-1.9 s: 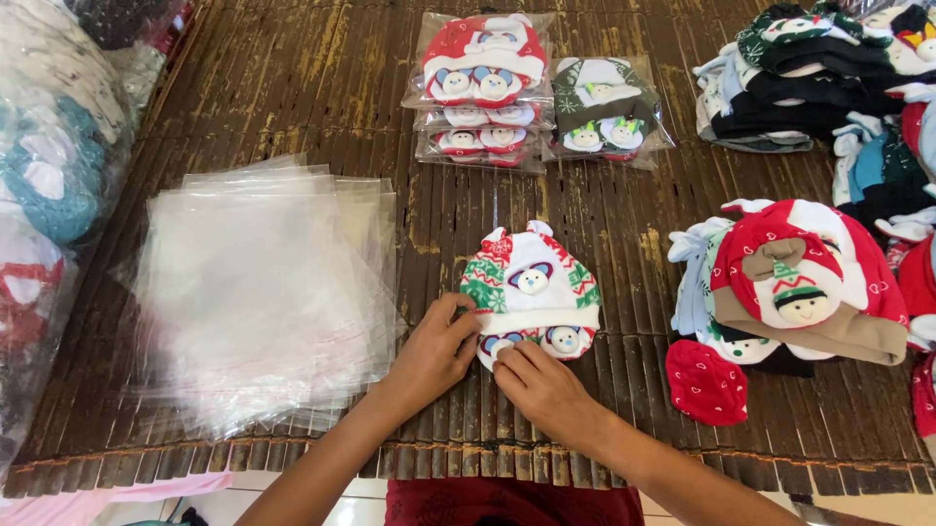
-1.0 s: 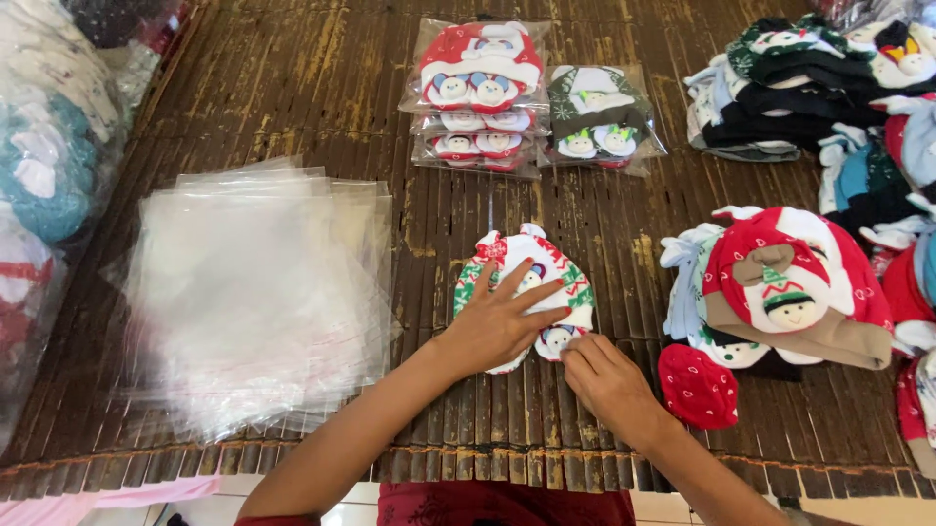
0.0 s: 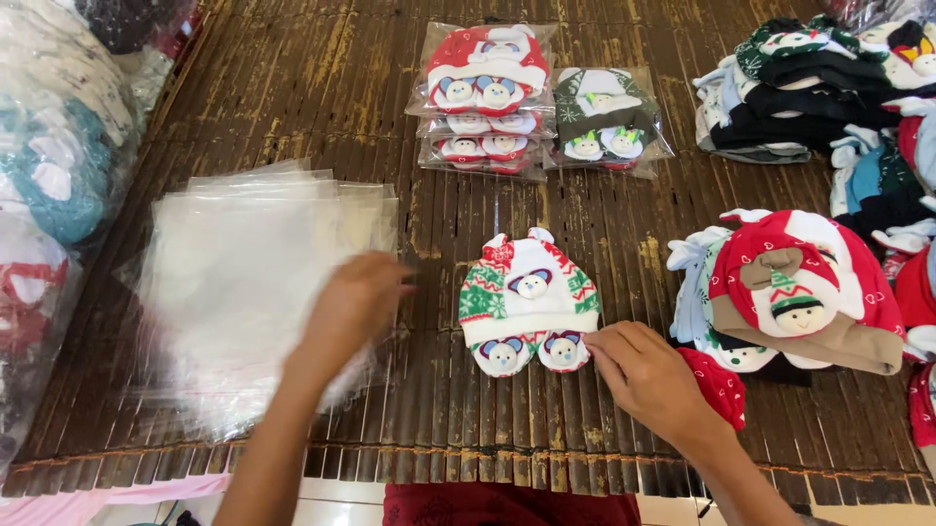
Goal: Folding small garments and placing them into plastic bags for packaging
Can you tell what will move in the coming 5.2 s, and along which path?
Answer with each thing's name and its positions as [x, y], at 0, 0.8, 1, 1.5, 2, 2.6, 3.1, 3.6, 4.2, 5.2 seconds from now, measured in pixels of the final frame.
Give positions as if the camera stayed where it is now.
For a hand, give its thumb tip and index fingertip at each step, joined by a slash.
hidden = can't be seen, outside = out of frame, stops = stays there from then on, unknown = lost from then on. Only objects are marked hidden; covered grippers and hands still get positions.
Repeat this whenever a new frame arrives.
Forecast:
white, red and green patterned baby hat with matching booties: [529, 298] [529, 298] [529, 298] [529, 298] [529, 298] [531, 298] [567, 349] [535, 393] [508, 374] [530, 355]
clear plastic bag: [260, 295] [275, 292] [351, 247] [469, 259] [491, 267] [503, 246] [495, 248] [466, 256] [481, 258] [484, 267]
left hand: [403, 288]/[412, 271] [281, 282]/[280, 278] [368, 259]/[362, 257] [500, 331]/[493, 316] [511, 330]/[511, 325] [497, 303]/[489, 290] [490, 271]/[515, 258] [519, 310]/[506, 314] [500, 295]/[509, 300] [515, 332]/[532, 294]
right hand: [597, 353]/[589, 339] [564, 354]/[557, 344] [519, 336]/[511, 295] [539, 276]/[540, 292] [572, 265]/[562, 285] [535, 278]/[553, 286] [581, 336]/[567, 287] [583, 402]/[580, 350] [546, 358]/[531, 336] [552, 351]/[563, 304]

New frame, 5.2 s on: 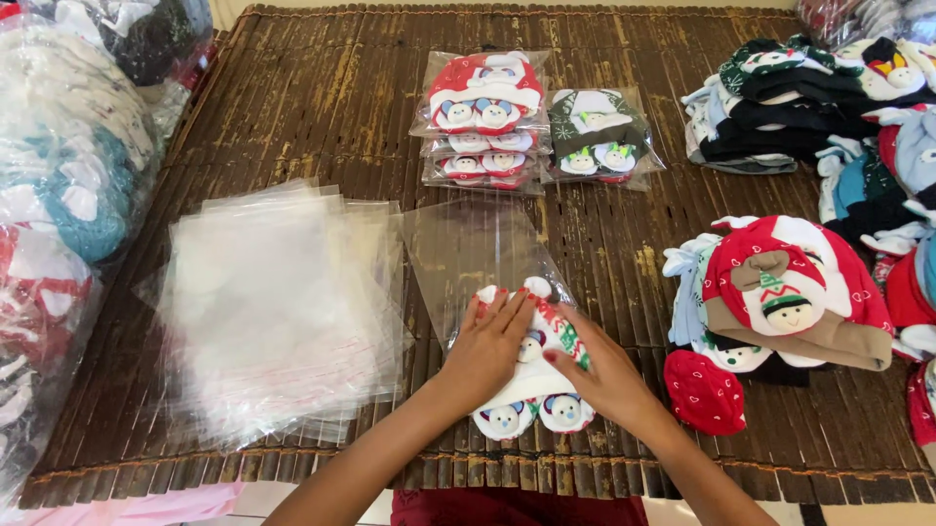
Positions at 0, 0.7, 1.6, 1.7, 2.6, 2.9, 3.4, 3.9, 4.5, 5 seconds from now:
white, red and green patterned baby hat with matching booties: [529, 358] [521, 342] [514, 324] [506, 317] [497, 316] [501, 327] [500, 298] [507, 331] [523, 317] [518, 280]
clear plastic bag: [483, 275] [486, 273] [482, 271] [478, 268] [475, 279] [480, 291] [496, 273] [498, 311] [515, 305] [513, 291]
left hand: [515, 338]/[531, 301] [518, 334]/[538, 301] [524, 332]/[554, 303] [527, 319]/[551, 295] [526, 345]/[547, 320] [519, 404]/[488, 316] [462, 361]/[464, 324] [475, 401]/[470, 353] [510, 379]/[524, 337] [515, 365]/[543, 334]
right hand: [551, 354]/[561, 309] [519, 406]/[540, 350] [542, 381]/[523, 349] [528, 369]/[509, 341] [488, 387]/[488, 351] [547, 385]/[527, 370] [547, 347]/[545, 313] [577, 372]/[562, 348] [551, 429]/[545, 419] [508, 382]/[501, 341]

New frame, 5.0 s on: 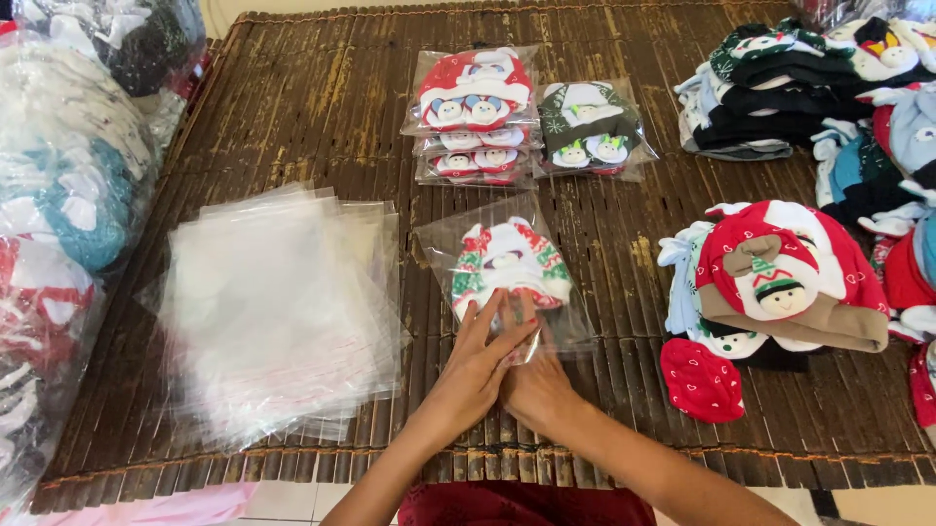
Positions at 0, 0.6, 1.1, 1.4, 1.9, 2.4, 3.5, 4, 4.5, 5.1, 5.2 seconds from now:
white, red and green patterned baby hat with matching booties: [510, 273] [503, 266] [519, 276] [520, 276] [523, 282] [522, 283] [521, 288] [523, 291] [524, 290] [517, 283] [515, 275]
clear plastic bag: [506, 285] [501, 281] [515, 298] stops
left hand: [509, 357]/[536, 326] [491, 366]/[524, 326] [503, 296]/[512, 258] [515, 278]/[526, 248] [516, 287]/[529, 258] [511, 283]/[526, 262] [511, 289]/[526, 268] [514, 299]/[530, 274] [515, 308]/[529, 280] [551, 320]/[565, 292] [553, 316]/[563, 300]
right hand: [505, 376]/[496, 335] [502, 353]/[503, 304] [520, 366]/[530, 328] [567, 365]/[536, 314] [549, 392]/[559, 361] [521, 388]/[502, 349] [508, 399]/[505, 379] [524, 406]/[523, 356] [544, 400]/[563, 385] [503, 359]/[519, 337] [504, 354]/[509, 321]

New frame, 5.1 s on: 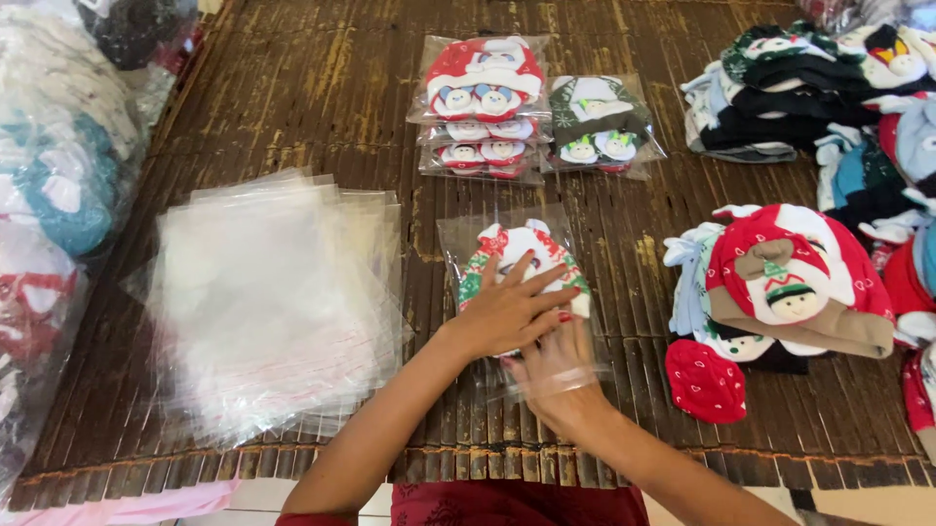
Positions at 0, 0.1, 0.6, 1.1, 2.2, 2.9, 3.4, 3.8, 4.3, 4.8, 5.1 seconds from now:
white, red and green patterned baby hat with matching booties: [524, 281] [522, 273] [516, 273] [517, 273] [528, 278] [530, 272] [525, 266] [535, 272] [672, 63] [622, 87] [602, 91]
clear plastic bag: [521, 300] [523, 299] [520, 298] [519, 293] [528, 282] [530, 273] [527, 268] [537, 273] [676, 64] [619, 89] [605, 94]
left hand: [559, 319]/[571, 291] [561, 315]/[569, 299] [459, 305]/[453, 282] [468, 343]/[440, 305] [461, 329]/[447, 292] [460, 328]/[441, 279] [469, 288]/[441, 254] [486, 285]/[469, 266] [598, 103]/[586, 68] [571, 102]/[583, 69] [594, 160]/[630, 117]
right hand: [508, 357]/[524, 335] [508, 352]/[513, 319] [567, 447]/[543, 424] [592, 311]/[588, 318] [602, 312]/[589, 326] [596, 321]/[590, 318] [581, 298]/[594, 275] [592, 319]/[599, 289] [711, 309]/[730, 276] [762, 328]/[767, 316] [798, 327]/[802, 313]

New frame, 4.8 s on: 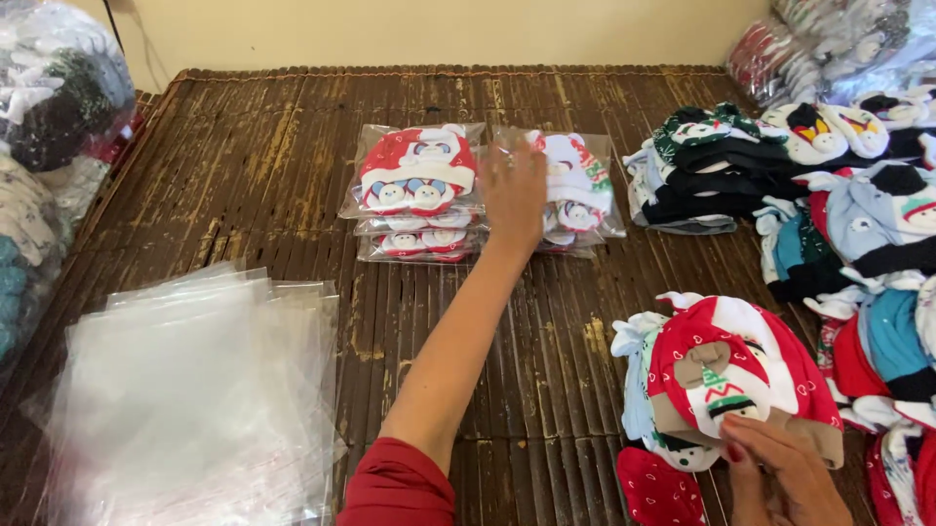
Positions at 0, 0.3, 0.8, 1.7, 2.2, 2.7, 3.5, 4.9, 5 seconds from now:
white, red and green patterned baby hat with matching booties: [567, 178] [550, 177] [549, 181] [535, 213] stops
clear plastic bag: [565, 181] [553, 180] [552, 184] [538, 214] stops
red and white baby hat with tan brim: [753, 365] [753, 365] [753, 365] [743, 354] [812, 312] [478, 401] [472, 420] [465, 398] [466, 402]
red baby bootie with snowman face: [717, 383] [717, 383] [717, 383] [738, 377] [859, 316] [450, 457] [438, 456] [442, 474] [456, 468]
red baby bootie with snowman face: [658, 488] [658, 488] [658, 488] [658, 488] [658, 488] [658, 488] [560, 407] [562, 418] [562, 418]
left hand: [521, 185]/[530, 155] [550, 238]/[584, 196] [560, 266]/[586, 218] [473, 452]/[495, 414] [464, 460]/[490, 431] [439, 383]/[444, 371] [415, 415]/[398, 356] [437, 447]/[450, 422] [431, 433]/[438, 422]
right hand: [729, 450]/[733, 438] [768, 443]/[771, 425] [740, 447]/[746, 365] [710, 431]/[754, 352] [863, 322]/[867, 317] [459, 515]/[448, 447] [572, 432]/[552, 370] [462, 512]/[440, 503] [467, 502]/[445, 478]

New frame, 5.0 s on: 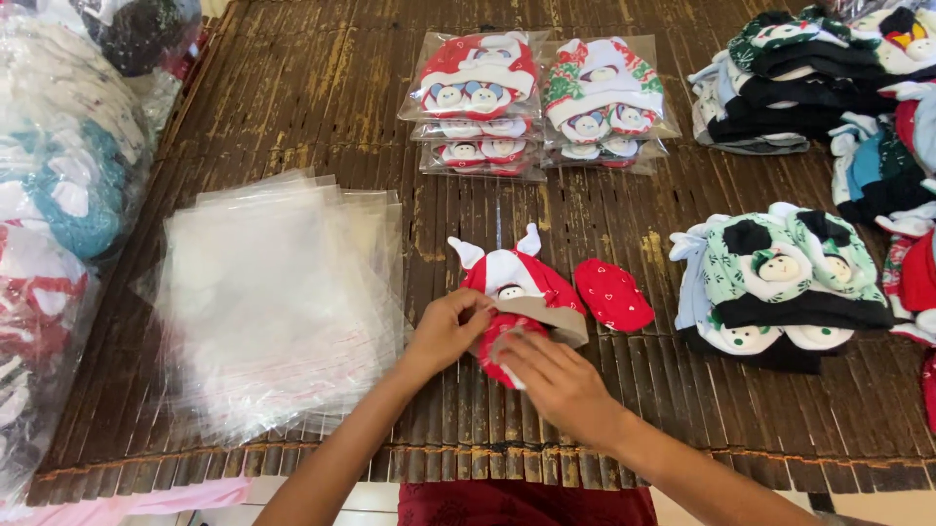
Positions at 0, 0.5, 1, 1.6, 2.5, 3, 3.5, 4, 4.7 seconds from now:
red baby bootie with snowman face: [507, 351] [503, 365] [506, 357] [498, 368] [511, 371] [509, 371] [508, 374] [510, 373] [521, 382]
red baby bootie with snowman face: [613, 295] [613, 295] [613, 295] [613, 295] [613, 295] [613, 295] [613, 295] [613, 295] [593, 294]
left hand: [487, 317]/[493, 309] [490, 323]/[495, 309] [484, 347]/[489, 324] [480, 362]/[489, 338] [493, 367]/[496, 340] [489, 371]/[492, 342] [487, 372]/[494, 343] [487, 374]/[494, 363] [535, 348]/[539, 338]
right hand: [518, 374]/[501, 349] [502, 402]/[501, 363] [528, 373]/[516, 351] [512, 386]/[496, 361] [516, 379]/[529, 360] [515, 390]/[520, 368] [530, 392]/[521, 378] [521, 363]/[519, 357] [628, 298]/[636, 268]

